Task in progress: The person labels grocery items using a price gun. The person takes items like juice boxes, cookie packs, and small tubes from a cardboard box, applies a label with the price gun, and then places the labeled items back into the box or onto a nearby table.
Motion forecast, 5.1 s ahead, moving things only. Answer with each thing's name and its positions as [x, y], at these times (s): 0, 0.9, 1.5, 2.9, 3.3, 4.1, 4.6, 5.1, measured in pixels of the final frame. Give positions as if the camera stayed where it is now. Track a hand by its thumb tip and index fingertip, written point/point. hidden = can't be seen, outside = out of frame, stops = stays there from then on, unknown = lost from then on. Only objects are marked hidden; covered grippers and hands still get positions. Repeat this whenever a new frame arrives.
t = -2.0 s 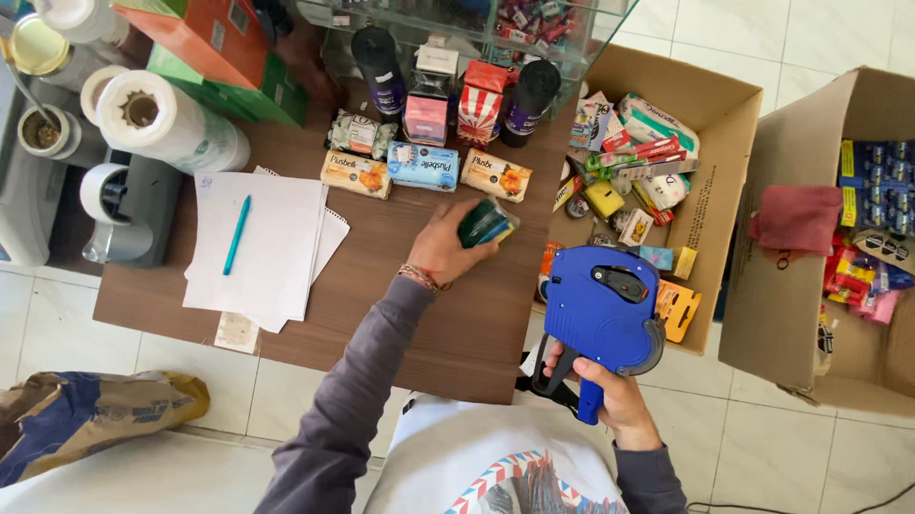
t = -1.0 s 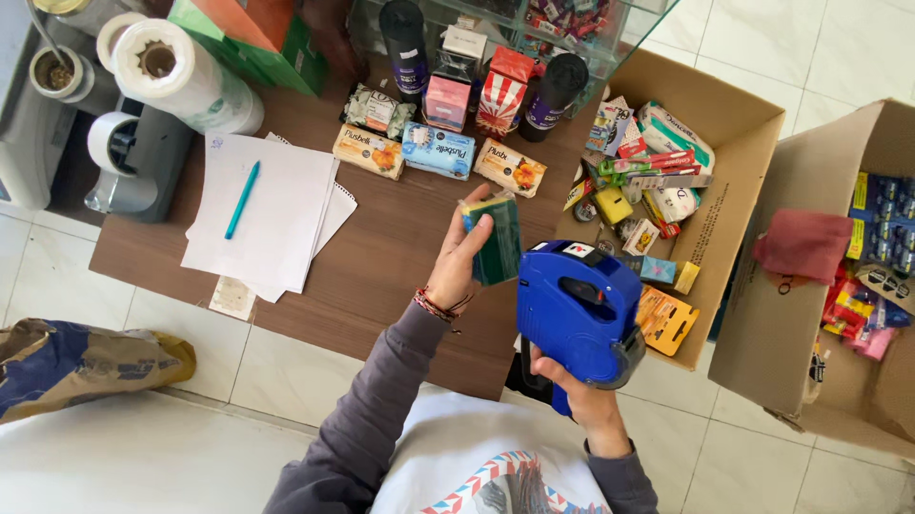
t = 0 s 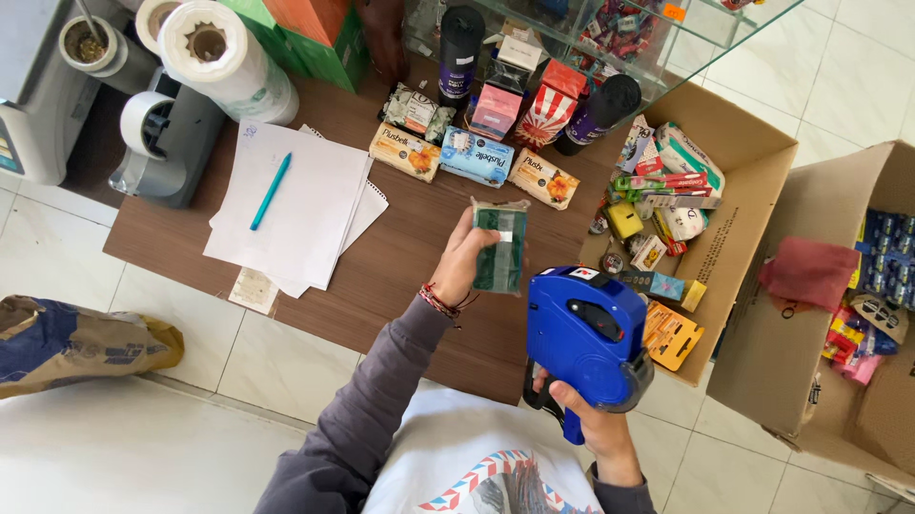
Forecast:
blue price gun: [586, 333] [633, 352] [696, 406] [710, 341] [707, 353] [681, 356] [620, 335] [577, 324]
wrapped sponge with dark green pad: [499, 248] [520, 222] [551, 227] stops
yellow sponge pack with Esencial label: [625, 218] [625, 218] [625, 218] [622, 210] [628, 219] [659, 265] [540, 262] [500, 286]
left hand: [496, 234]/[508, 218] [520, 225]/[491, 223] [547, 277]/[520, 259] [615, 235]/[634, 224] [608, 241]/[622, 231] [610, 249]/[650, 253] [523, 236]/[553, 238] [458, 244]/[517, 230]
right hand: [553, 381]/[544, 372] [599, 387]/[586, 368] [656, 430]/[630, 413] [682, 351]/[666, 348] [679, 364]/[666, 358] [642, 389]/[623, 363] [582, 381]/[572, 351] [547, 377]/[535, 360]

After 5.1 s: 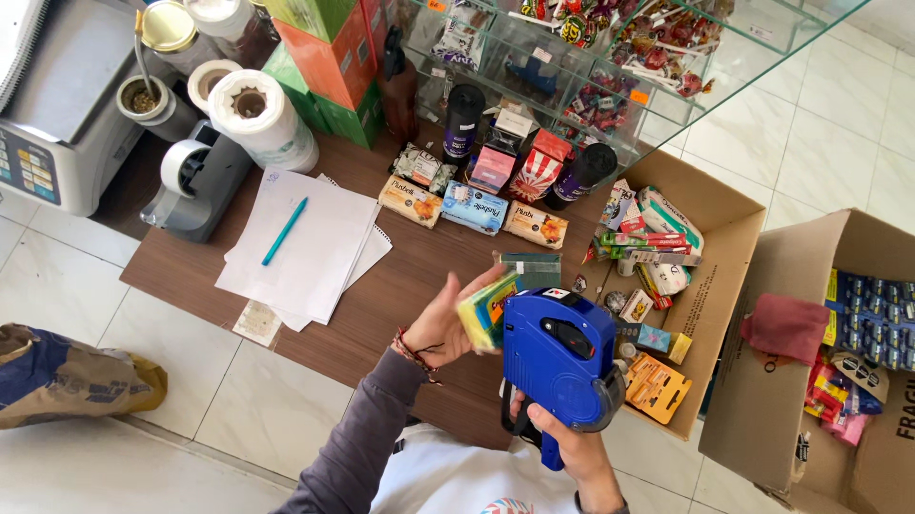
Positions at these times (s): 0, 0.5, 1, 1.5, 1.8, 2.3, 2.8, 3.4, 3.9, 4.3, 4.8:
blue price gun: [559, 356] [553, 353] [545, 337] [541, 351] [556, 360] [612, 369] [609, 370] [613, 374] stops
yellow sponge pack with Esencial label: [488, 311] [495, 278] [490, 276] [475, 280] [467, 283] [455, 270] [461, 253] stops
left hand: [452, 276]/[505, 268] [490, 281]/[501, 251] [480, 269]/[499, 249] [473, 273]/[488, 252] [465, 287]/[476, 257] [454, 273]/[435, 264] [453, 281]/[412, 252] [513, 291]/[530, 257] [531, 237]/[494, 260] [532, 252]/[506, 266] [489, 271]/[505, 251]
right hand: [530, 405]/[520, 390] [521, 396]/[515, 395] [516, 385]/[511, 373] [520, 404]/[517, 389] [528, 409]/[523, 405] [579, 410]/[577, 388] [574, 413]/[570, 394] [579, 415]/[573, 397] [584, 413]/[574, 399] [575, 408]/[569, 399] [573, 410]/[565, 403]

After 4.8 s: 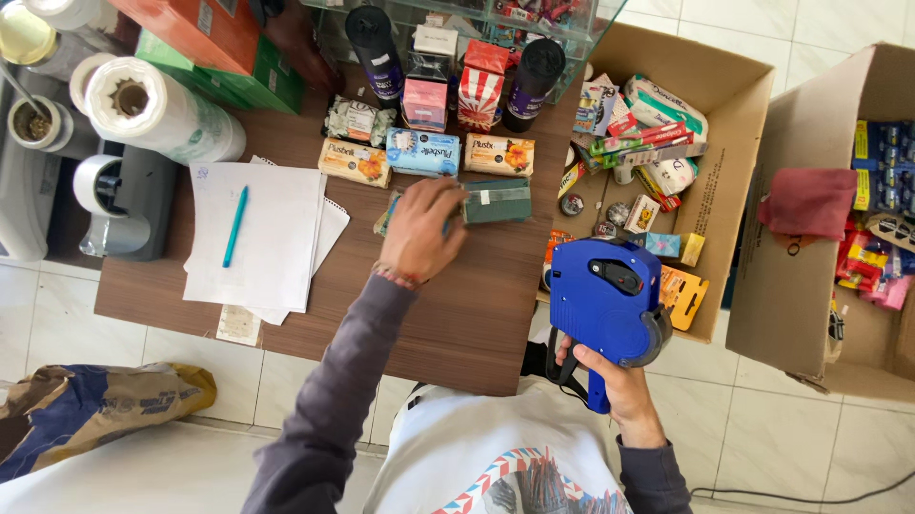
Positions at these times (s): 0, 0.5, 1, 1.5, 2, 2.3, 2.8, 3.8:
blue price gun: [608, 301] [587, 299] [568, 302] [554, 307] [529, 310] [495, 303] [471, 283] [462, 271]
yellow sponge pack with Esencial label: [392, 214] [418, 217] [422, 206] [422, 206] [421, 201] [430, 201] stops
left hand: [458, 218]/[468, 193] [414, 241]/[407, 224] [484, 241]/[478, 225] [511, 227]/[517, 201] [446, 235]/[443, 209] [434, 258]/[426, 245] [435, 279]/[411, 271] [590, 268]/[587, 260]
right hand: [569, 345]/[562, 339] [566, 350]/[556, 338] [557, 357]/[545, 343] [549, 357]/[538, 355] [531, 357]/[525, 351] [502, 347]/[497, 350] [481, 323]/[487, 329] [490, 314]/[508, 306]

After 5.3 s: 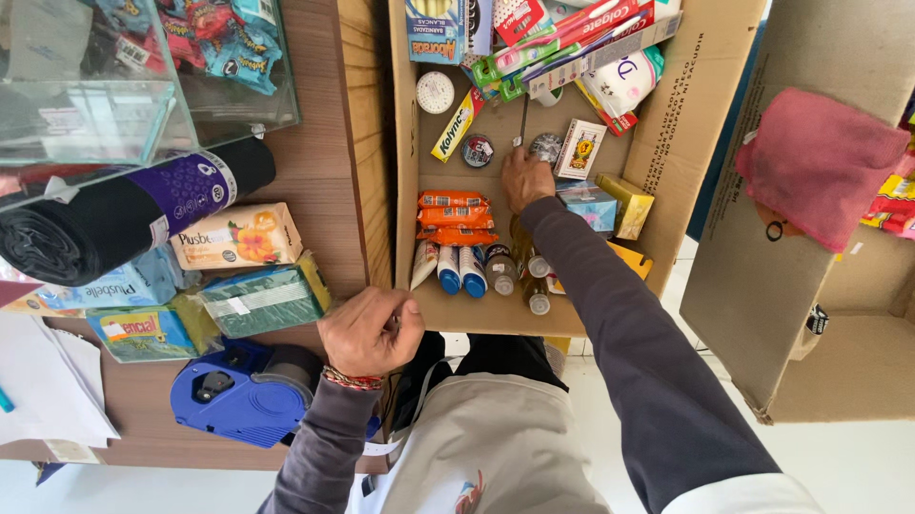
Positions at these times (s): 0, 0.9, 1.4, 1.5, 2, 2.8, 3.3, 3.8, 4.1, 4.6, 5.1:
bunch of steel wool scourers: [543, 148] [550, 146] [497, 152] [487, 152] [486, 149] [466, 310] [329, 505] [220, 495] [139, 407] [115, 382] [115, 382]
left hand: [414, 299]/[413, 303] [417, 304]/[415, 306] [416, 304]/[415, 308] [415, 305]/[414, 308] [415, 306]/[413, 309] [414, 316]/[413, 303] outside/[321, 490] [270, 491]/[199, 458] [188, 406]/[93, 378] [175, 393]/[57, 358] [147, 397]/[116, 383]
right hand: [513, 179]/[514, 166] [540, 155]/[542, 140] [479, 173]/[494, 140] [473, 173]/[485, 134] [464, 170]/[480, 134] [500, 284]/[458, 286] [351, 459]/[337, 418] [286, 476]/[287, 425] [297, 458]/[314, 417] [266, 450]/[339, 362] [245, 420]/[305, 332]

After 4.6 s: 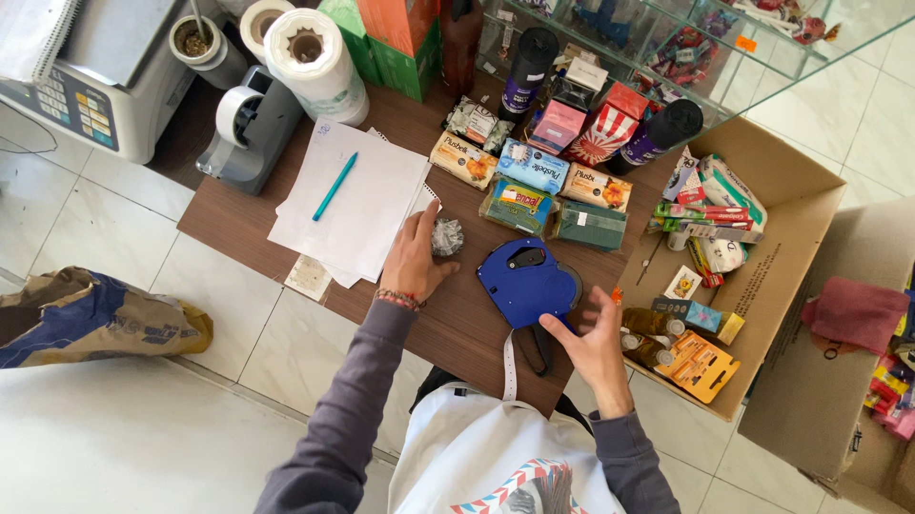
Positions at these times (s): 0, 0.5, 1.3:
left hand: [456, 269]/[436, 201] [451, 257]/[449, 236] [527, 319]/[481, 277]
right hand: [540, 319]/[598, 292] [532, 295]/[579, 267] [547, 302]/[562, 294]

